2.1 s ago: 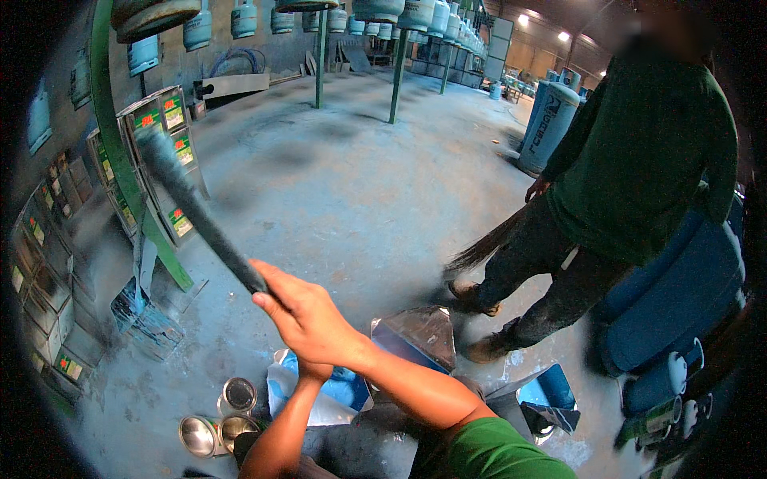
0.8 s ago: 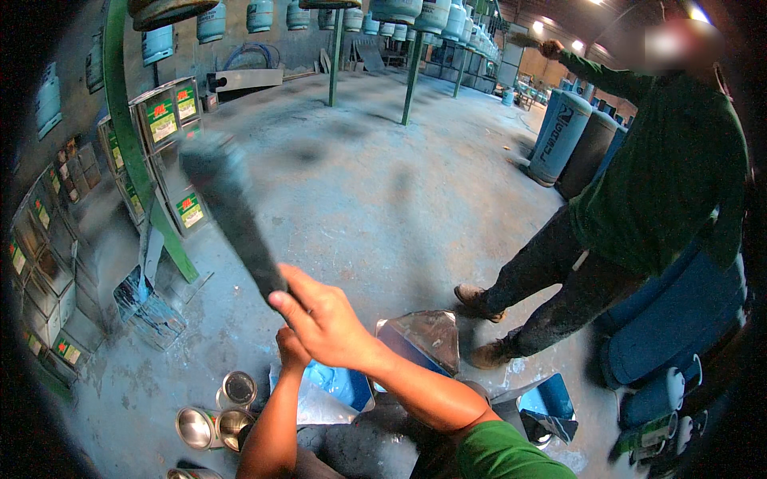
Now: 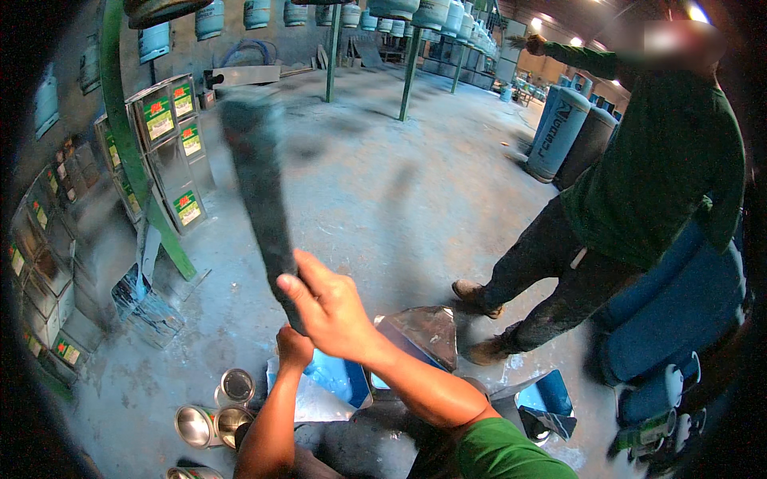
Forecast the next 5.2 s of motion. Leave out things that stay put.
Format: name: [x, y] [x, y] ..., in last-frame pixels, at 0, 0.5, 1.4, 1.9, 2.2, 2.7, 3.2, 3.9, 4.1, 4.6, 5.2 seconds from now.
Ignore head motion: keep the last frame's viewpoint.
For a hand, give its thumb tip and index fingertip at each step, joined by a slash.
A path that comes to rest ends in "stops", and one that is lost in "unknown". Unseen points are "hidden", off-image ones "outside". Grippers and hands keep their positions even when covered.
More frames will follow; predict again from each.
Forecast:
long dark stirring stick: [280, 266] [300, 250] [304, 251] [277, 270] [279, 253] [266, 277] [311, 243] [312, 241] [310, 246] [297, 262] [253, 292]
left hand: [321, 327]/[312, 325] [356, 345]/[341, 342] [352, 349]/[337, 344] [335, 327]/[323, 311] [350, 339]/[346, 323] [330, 327]/[316, 317] [342, 349]/[325, 342] [355, 354]/[338, 348] [333, 336]/[319, 330] [362, 341]/[349, 327] [334, 333]/[323, 322]
right hand: [283, 281]/[284, 255] [300, 262]/[304, 238] [304, 264]/[308, 242] [284, 288]/[282, 258] [289, 267]/[294, 238] [277, 293]/[277, 266] [308, 255]/[311, 247] [312, 251]/[314, 238] [310, 259]/[310, 245] [297, 274]/[301, 249] [263, 308]/[256, 273]

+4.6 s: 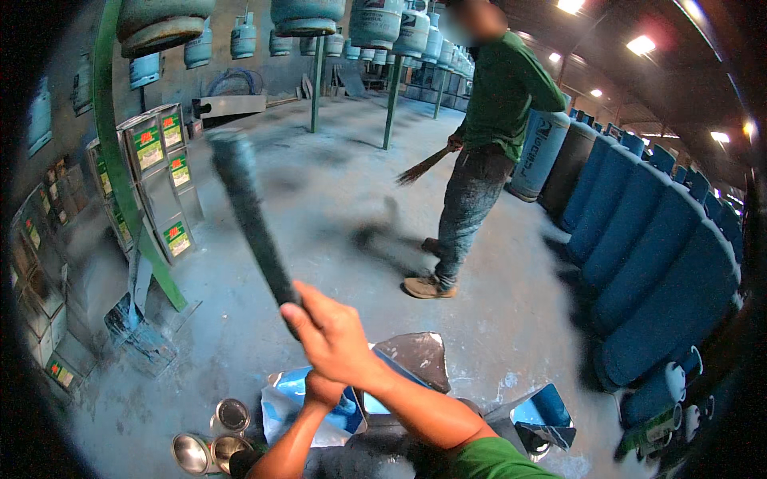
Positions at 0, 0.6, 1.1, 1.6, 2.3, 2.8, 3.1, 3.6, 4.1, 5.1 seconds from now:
long dark stirring stick: [285, 295] [245, 324] [282, 290] [260, 305] [282, 283] [281, 285] [302, 264] [275, 296] [323, 262] [271, 298]
left hand: [353, 368]/[339, 356] [325, 362]/[314, 351] [325, 371]/[313, 368] [343, 371]/[329, 362] [345, 359]/[337, 357] [326, 351]/[317, 346] [356, 368]/[341, 366] [323, 346]/[316, 344] [334, 364]/[319, 360] [326, 353]/[316, 349]
right hand: [286, 307]/[289, 283] [256, 339]/[248, 306] [283, 304]/[283, 279] [267, 323]/[264, 289] [286, 298]/[287, 266] [292, 303]/[289, 268] [309, 283]/[309, 266] [281, 309]/[281, 288] [317, 271]/[320, 266] [280, 312]/[279, 286]

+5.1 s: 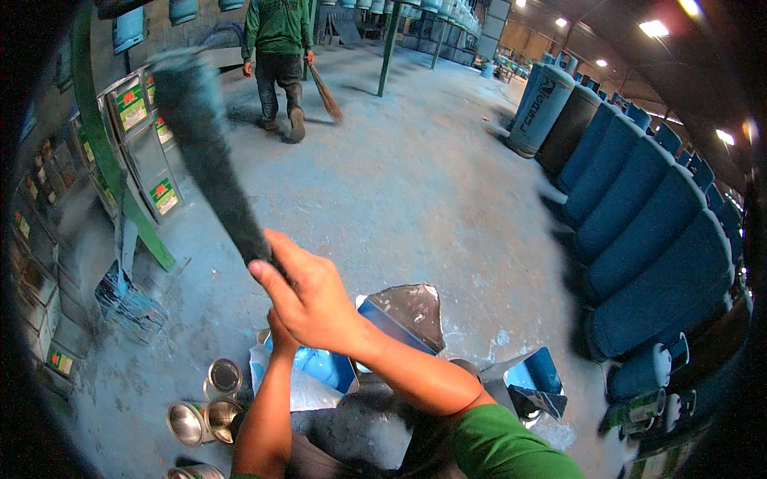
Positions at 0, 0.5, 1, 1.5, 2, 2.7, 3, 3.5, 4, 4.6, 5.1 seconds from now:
long dark stirring stick: [254, 249] [305, 212] [266, 235] [254, 263] [307, 213] [285, 211] [238, 250] [286, 209] [275, 204] [239, 246] [293, 219]
left hand: [316, 307]/[305, 302] [326, 329]/[310, 328] [339, 321]/[328, 315] [307, 309]/[297, 303] [332, 332]/[313, 329] [325, 333]/[308, 332] [312, 310]/[301, 299] [318, 320]/[304, 321] [342, 329]/[325, 325] [329, 314]/[325, 309] [315, 316]/[302, 309]
right hand: [260, 265]/[259, 234] [294, 225]/[298, 220] [263, 253]/[266, 223] [252, 283]/[245, 249] [291, 226]/[290, 216] [280, 228]/[281, 224] [245, 276]/[245, 252] [285, 226]/[294, 235] [286, 227]/[291, 196] [255, 267]/[251, 220] [285, 237]/[283, 202]

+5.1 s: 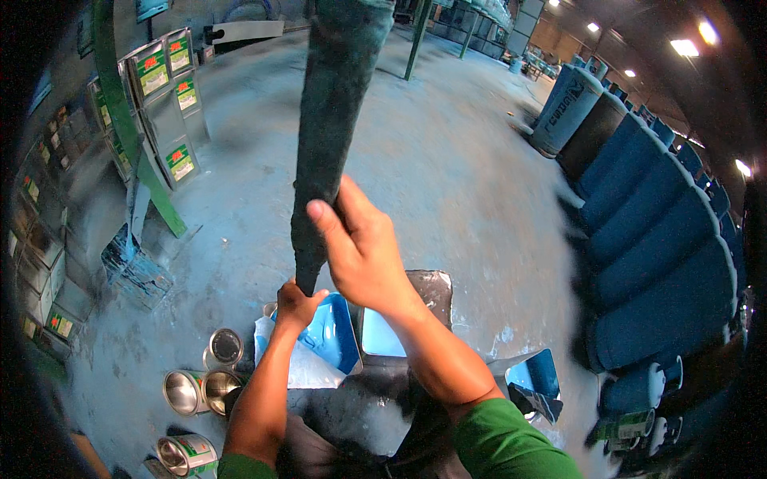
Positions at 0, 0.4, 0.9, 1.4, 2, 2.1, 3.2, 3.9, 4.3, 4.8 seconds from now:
long dark stirring stick: [315, 192] [299, 194] [379, 192] [383, 196] [390, 195] [387, 191] [376, 207] [433, 213] [440, 217] [416, 238]
round metal can with green label: [185, 392] [185, 392] [185, 392] [185, 392] [185, 392] [185, 392] [185, 392] [185, 392] [198, 387] [179, 332]
left hand: [326, 293]/[313, 285] [354, 305]/[346, 297] [356, 283]/[341, 274] [361, 301]/[352, 296] [365, 306]/[350, 302] [360, 302]/[344, 297] [363, 294]/[349, 285] [168, 382]/[170, 399] [198, 405]/[199, 411] [157, 339]/[148, 329]
right hand: [311, 207]/[312, 171] [292, 219]/[296, 181] [375, 190]/[365, 165] [389, 178]/[385, 144] [391, 175]/[389, 152] [386, 180]/[379, 158] [347, 216]/[337, 185] [462, 191]/[463, 160] [471, 195]/[480, 163] [451, 210]/[447, 185]

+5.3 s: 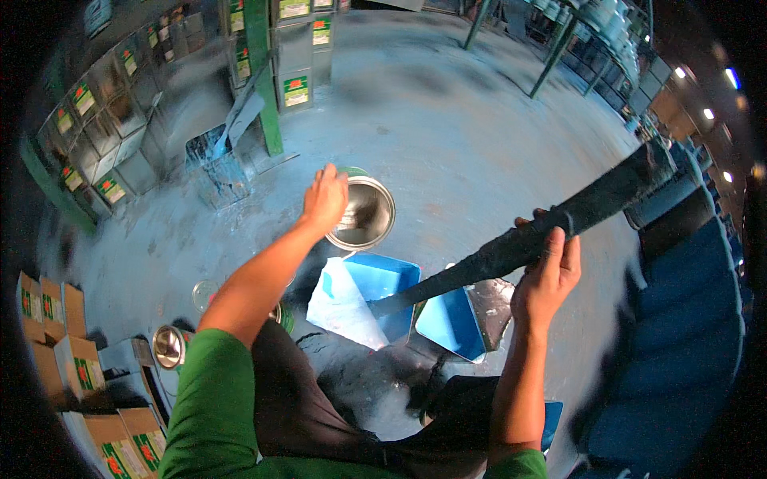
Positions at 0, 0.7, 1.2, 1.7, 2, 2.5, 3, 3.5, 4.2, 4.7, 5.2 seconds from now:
long dark stirring stick: [525, 242] [552, 256] [556, 257] [537, 271] [540, 273] [558, 262] [540, 266] [533, 271] [533, 268] [532, 256] [546, 246]
round metal can with green label: [358, 210] [391, 223] [391, 234] [342, 220] [239, 223] [204, 297] stops
round metal can with green label, gold inside: [280, 316] [280, 316] [280, 316] [280, 316] [280, 316] [280, 316] [271, 308] [297, 216] [277, 264] [262, 287] [262, 287]
round metal can with green and white label: [170, 346] [170, 346] [170, 346] [170, 346] [170, 346] [170, 346] [170, 346] [170, 346] [170, 346] [170, 346] [192, 352]
left hand: [343, 187]/[340, 183] [379, 267]/[380, 265] [383, 284]/[381, 284] [321, 200]/[318, 191] [218, 227]/[212, 224] [220, 315]/[224, 329] [263, 321]/[262, 328] [272, 219]/[271, 206] [267, 278]/[267, 277] [186, 365]/[205, 366] [214, 367]/[219, 370]
right hand: [559, 230]/[549, 215] [563, 251]/[551, 234] [568, 247]/[553, 228] [580, 264]/[572, 243] [593, 262]/[594, 236] [600, 254]/[613, 230] [593, 258]/[598, 231] [583, 265]/[581, 238] [584, 253]/[594, 233] [592, 224]/[589, 234] [590, 228]/[599, 219]

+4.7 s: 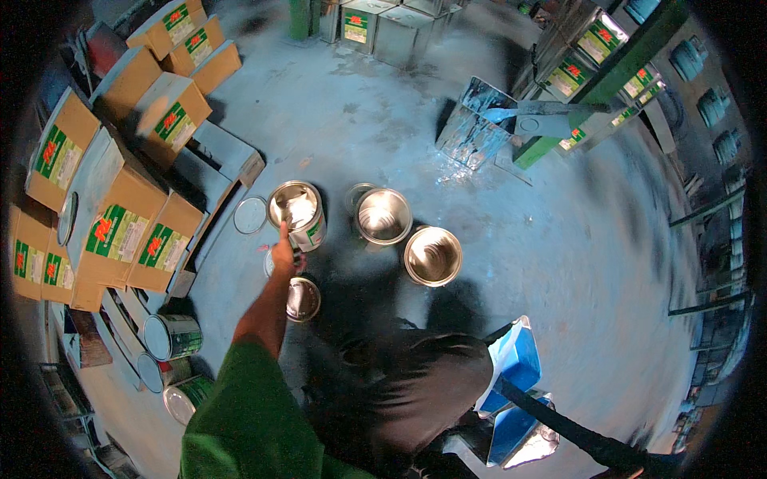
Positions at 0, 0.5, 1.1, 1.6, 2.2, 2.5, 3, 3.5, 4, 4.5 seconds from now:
long dark stirring stick: [609, 451] [615, 452] [602, 466] outside outside [584, 478] [592, 440] [592, 457] stops
round metal can with green and white label: [297, 213] [308, 231] [454, 215] [574, 312] [580, 356] [584, 346] [590, 340] [595, 398] outside outside
left hand: [285, 228]/[298, 245] [298, 247]/[298, 253] [400, 152]/[391, 143] [556, 267]/[551, 252] [561, 322]/[574, 308] [574, 299]/[569, 289] [614, 286]/[606, 277] [630, 351]/[625, 339] outside outside
right hand: [642, 466]/[635, 468] [638, 466]/[641, 465] outside/[629, 469] outside outside outside/[593, 478] [601, 446]/[602, 445] [559, 460]/[570, 456] outside outside

